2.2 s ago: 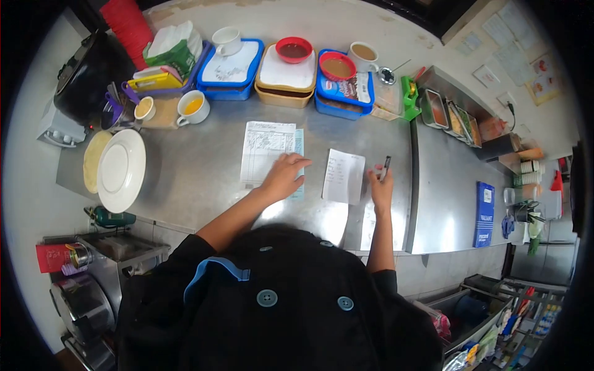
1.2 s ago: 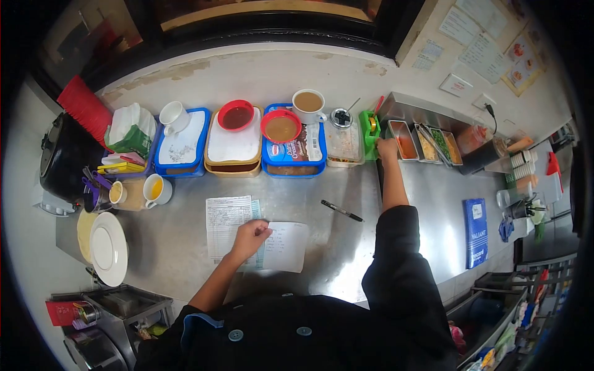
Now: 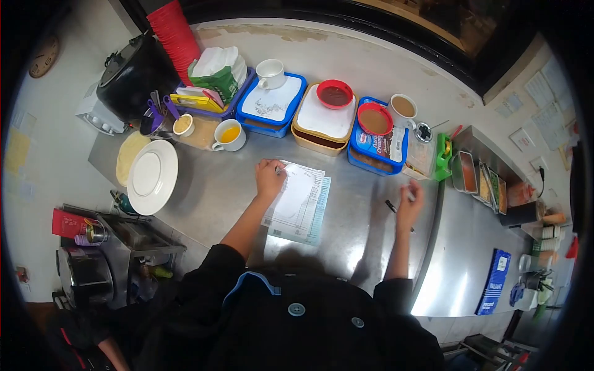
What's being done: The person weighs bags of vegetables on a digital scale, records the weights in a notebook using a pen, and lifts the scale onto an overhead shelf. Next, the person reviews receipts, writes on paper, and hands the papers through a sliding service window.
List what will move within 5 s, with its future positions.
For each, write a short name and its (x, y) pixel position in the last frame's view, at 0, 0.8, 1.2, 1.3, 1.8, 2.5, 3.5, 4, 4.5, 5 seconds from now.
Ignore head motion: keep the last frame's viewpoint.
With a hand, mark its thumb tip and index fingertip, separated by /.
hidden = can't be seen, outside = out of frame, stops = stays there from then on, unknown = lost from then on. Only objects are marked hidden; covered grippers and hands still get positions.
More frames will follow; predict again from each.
white handwritten note: (292, 193) (283, 188) (291, 218) (295, 221) (325, 215) (315, 224) (307, 221) (307, 220) (308, 222) (301, 227)
white printed receipt: (306, 209) (306, 209) (306, 209) (306, 209) (289, 196) (289, 192) (338, 206) (350, 206) (350, 222) (348, 222)
left hand: (281, 169)/(280, 166) (281, 170)/(276, 167) (286, 179)/(287, 168) (287, 179)/(289, 170) (283, 170)/(273, 154) (274, 169)/(274, 161) (290, 183)/(296, 178) (294, 193)/(295, 185) stops
right hand: (403, 184)/(411, 179) (342, 206)/(360, 188) (340, 215)/(387, 184) (344, 217)/(390, 187) (352, 218)/(397, 193) (340, 221)/(379, 194) (333, 216)/(367, 189) (354, 211)/(397, 193) (354, 219)/(387, 196) (370, 216)/(389, 198)

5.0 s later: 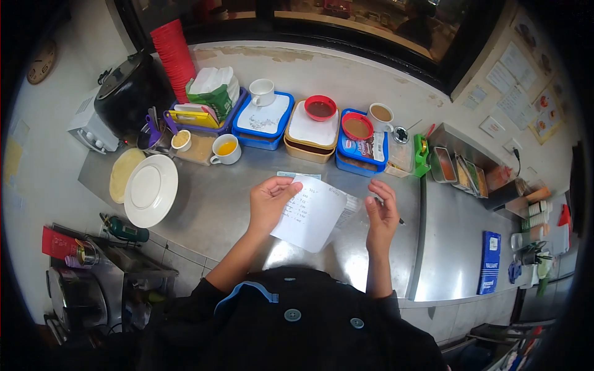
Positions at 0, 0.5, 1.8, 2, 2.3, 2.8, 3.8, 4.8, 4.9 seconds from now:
white handwritten note: (308, 213) (305, 222) (269, 205) (250, 205) (268, 203) (327, 204) (444, 227) (451, 224) (449, 223)
white printed receipt: (345, 211) (335, 236) (279, 219) (259, 222) (277, 219) (335, 221) (456, 239) (461, 234) (459, 234)
light blue receipt: (297, 174) (297, 174) (297, 174) (299, 203) (303, 223) (373, 212) hidden hidden hidden
left hand: (297, 183)/(297, 180) (316, 190)/(313, 186) (260, 199)/(257, 193) (240, 203)/(237, 199) (254, 187)/(256, 188) (314, 187)/(311, 178) (442, 204)/(432, 211) (428, 162)/(414, 154) (427, 169)/(415, 160)
right hand: (367, 195)/(380, 179) (349, 203)/(345, 175) (320, 196)/(328, 183) (310, 192)/(327, 180) (307, 197)/(314, 189) (370, 206)/(370, 201) (468, 220)/(467, 217) (466, 228)/(464, 226) (465, 227)/(463, 226)

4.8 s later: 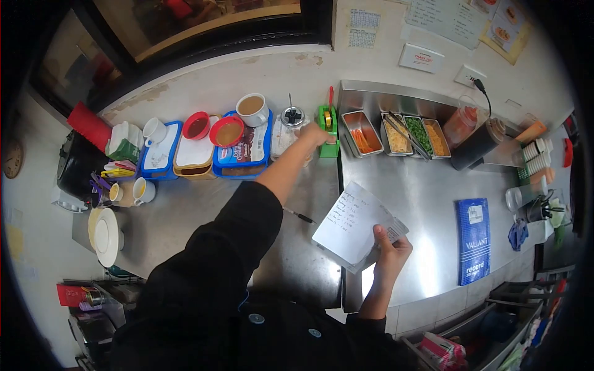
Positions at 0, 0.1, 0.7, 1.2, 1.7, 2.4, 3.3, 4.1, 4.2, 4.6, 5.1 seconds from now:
white handwritten note: (352, 223) (349, 222) (351, 225) (285, 267) (211, 274) (174, 250) (175, 159) (149, 87) (172, 62) (219, 26) (269, 20)
white printed receipt: (380, 232) (377, 232) (383, 231) (330, 274) (237, 292) (193, 260) (189, 179) (157, 104) (180, 83) (228, 45) (274, 28)
black-framed sliding window pane: (202, 19) (202, 19) (202, 19) (202, 19) (202, 19) (202, 19) outside (189, 2) (171, 5) (143, 17) (157, 20)
left hand: (336, 136)/(320, 131) (335, 145)/(320, 139) (325, 148)/(318, 146) (269, 227)/(273, 218) (192, 234)/(186, 211) (152, 235)/(161, 225) (156, 150)/(163, 142) (135, 80)/(138, 77) (154, 57)/(156, 55) (203, 25)/(198, 24) (204, 35)/(203, 22)
right hand: (379, 224)/(382, 221) (378, 224)/(380, 221) (382, 227)/(383, 226) (325, 258)/(331, 248) (235, 272)/(242, 265) (196, 246)/(203, 237) (280, 46)/(293, 24) (288, 17)/(288, 10) (265, 11)/(260, 10) (239, 27)/(245, 18) (267, 18)/(277, 17)

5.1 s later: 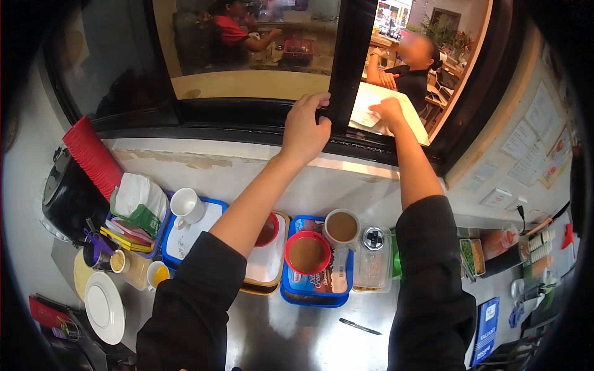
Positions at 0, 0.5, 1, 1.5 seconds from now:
black pen: (360, 326) (360, 326) (366, 323) (411, 223)
black-framed sliding window pane: (251, 46) (298, 51) (342, 57) (345, 28)
left hand: (323, 115)/(326, 92) (380, 133)/(397, 108) (429, 154)/(439, 126) (255, 353)/(258, 340)
right hand: (369, 105)/(377, 107) (423, 242)/(423, 241) (378, 334)/(382, 327) (412, 230)/(417, 233)

